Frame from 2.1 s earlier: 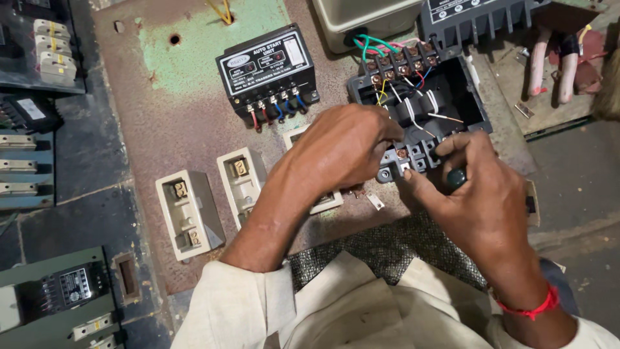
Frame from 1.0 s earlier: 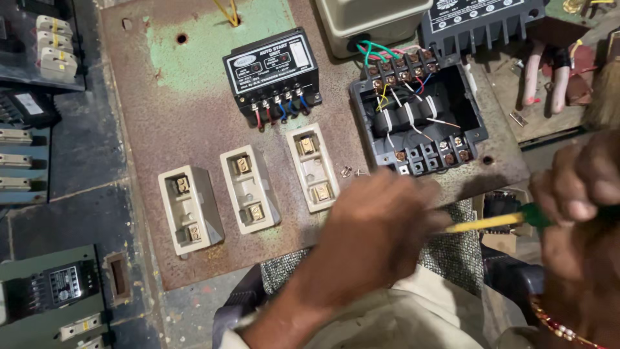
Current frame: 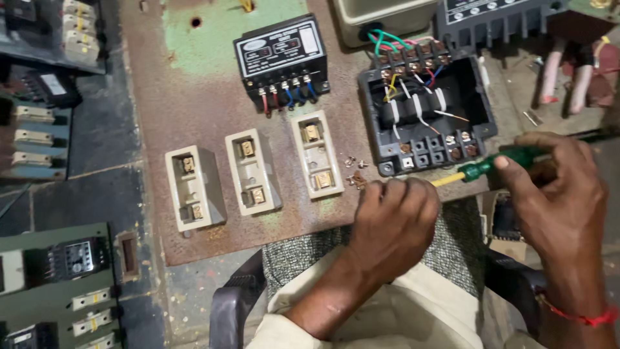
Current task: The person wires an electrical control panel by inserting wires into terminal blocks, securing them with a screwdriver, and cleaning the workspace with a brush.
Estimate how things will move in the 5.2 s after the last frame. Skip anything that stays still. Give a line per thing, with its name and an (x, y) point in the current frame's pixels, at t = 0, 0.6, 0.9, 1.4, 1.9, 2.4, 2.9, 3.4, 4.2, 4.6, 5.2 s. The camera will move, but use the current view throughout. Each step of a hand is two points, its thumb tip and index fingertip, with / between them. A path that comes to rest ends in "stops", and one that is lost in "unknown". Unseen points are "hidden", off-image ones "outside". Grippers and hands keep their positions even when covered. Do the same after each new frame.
small flat silver terminal plate: (376, 188) (376, 188) (371, 187) (381, 189) (393, 191) (403, 190) (412, 189) (413, 192) (414, 191) (416, 191) (421, 198)
left hand: (426, 209)/(426, 189) (335, 209)/(335, 182) (335, 215)/(333, 187) (341, 227)/(341, 201) (386, 200)/(392, 208) (389, 190)/(398, 200) (399, 197)/(407, 211) (400, 199)/(410, 198) (401, 195)/(408, 201) (403, 197)/(409, 198) (409, 202)/(416, 193)
right hand: (503, 161)/(524, 146) (387, 202)/(392, 184) (369, 195)/(379, 177) (376, 183)/(379, 179) (396, 202)/(403, 190) (414, 199)/(415, 179) (430, 192)/(418, 188) (432, 191)/(422, 193) (428, 201)/(426, 179) (428, 201)/(427, 179) (431, 207)/(428, 192)

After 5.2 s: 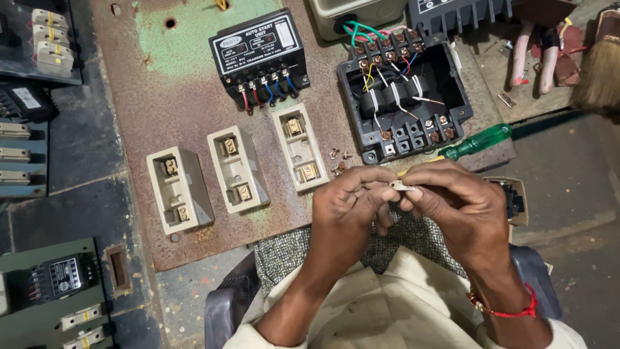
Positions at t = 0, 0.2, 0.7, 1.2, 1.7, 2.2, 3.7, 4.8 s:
small flat silver terminal plate: (402, 186) (400, 184) (402, 185) (419, 180) (406, 163) (407, 149) (407, 148) (417, 155)
left hand: (389, 190)/(396, 180) (387, 189)/(394, 179) (388, 192)/(394, 185) (406, 186)/(412, 189) (396, 170)/(396, 142) (395, 169)/(394, 123) (400, 175)/(387, 115) (407, 148)/(398, 107)
right hand: (412, 193)/(407, 179) (410, 194)/(405, 177) (409, 195)/(406, 175) (429, 176)/(422, 178) (419, 165)/(409, 170) (419, 158)/(414, 163) (419, 154)/(404, 168) (430, 168)/(421, 160)

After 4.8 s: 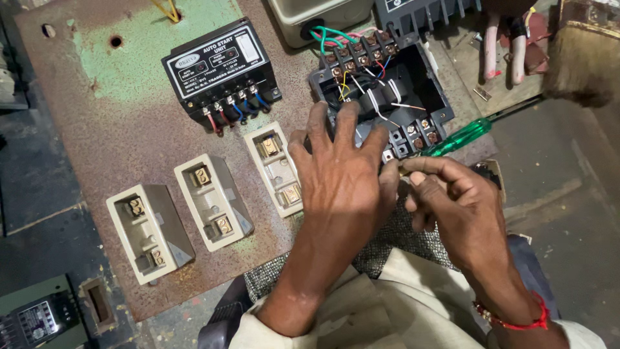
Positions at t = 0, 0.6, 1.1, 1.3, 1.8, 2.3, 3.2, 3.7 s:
small flat silver terminal plate: (401, 164) (390, 151) stops
small copper terminal clamp: hidden hidden hidden hidden (313, 193) (313, 193) (317, 192) (330, 188)
left hand: (395, 167)/(381, 123) (394, 170)/(379, 127) (384, 176)/(375, 122) (331, 171)/(338, 122) (285, 179)/(289, 153) (294, 183)/(298, 162) (293, 194)/(303, 171) (313, 190)/(317, 178)
right hand: (417, 178)/(406, 169) (418, 176)/(419, 140) (403, 175)/(399, 125) (406, 176)/(398, 126) (344, 210)/(343, 184) (323, 204)/(321, 185) (331, 194)/(327, 181) (337, 184)/(330, 178)

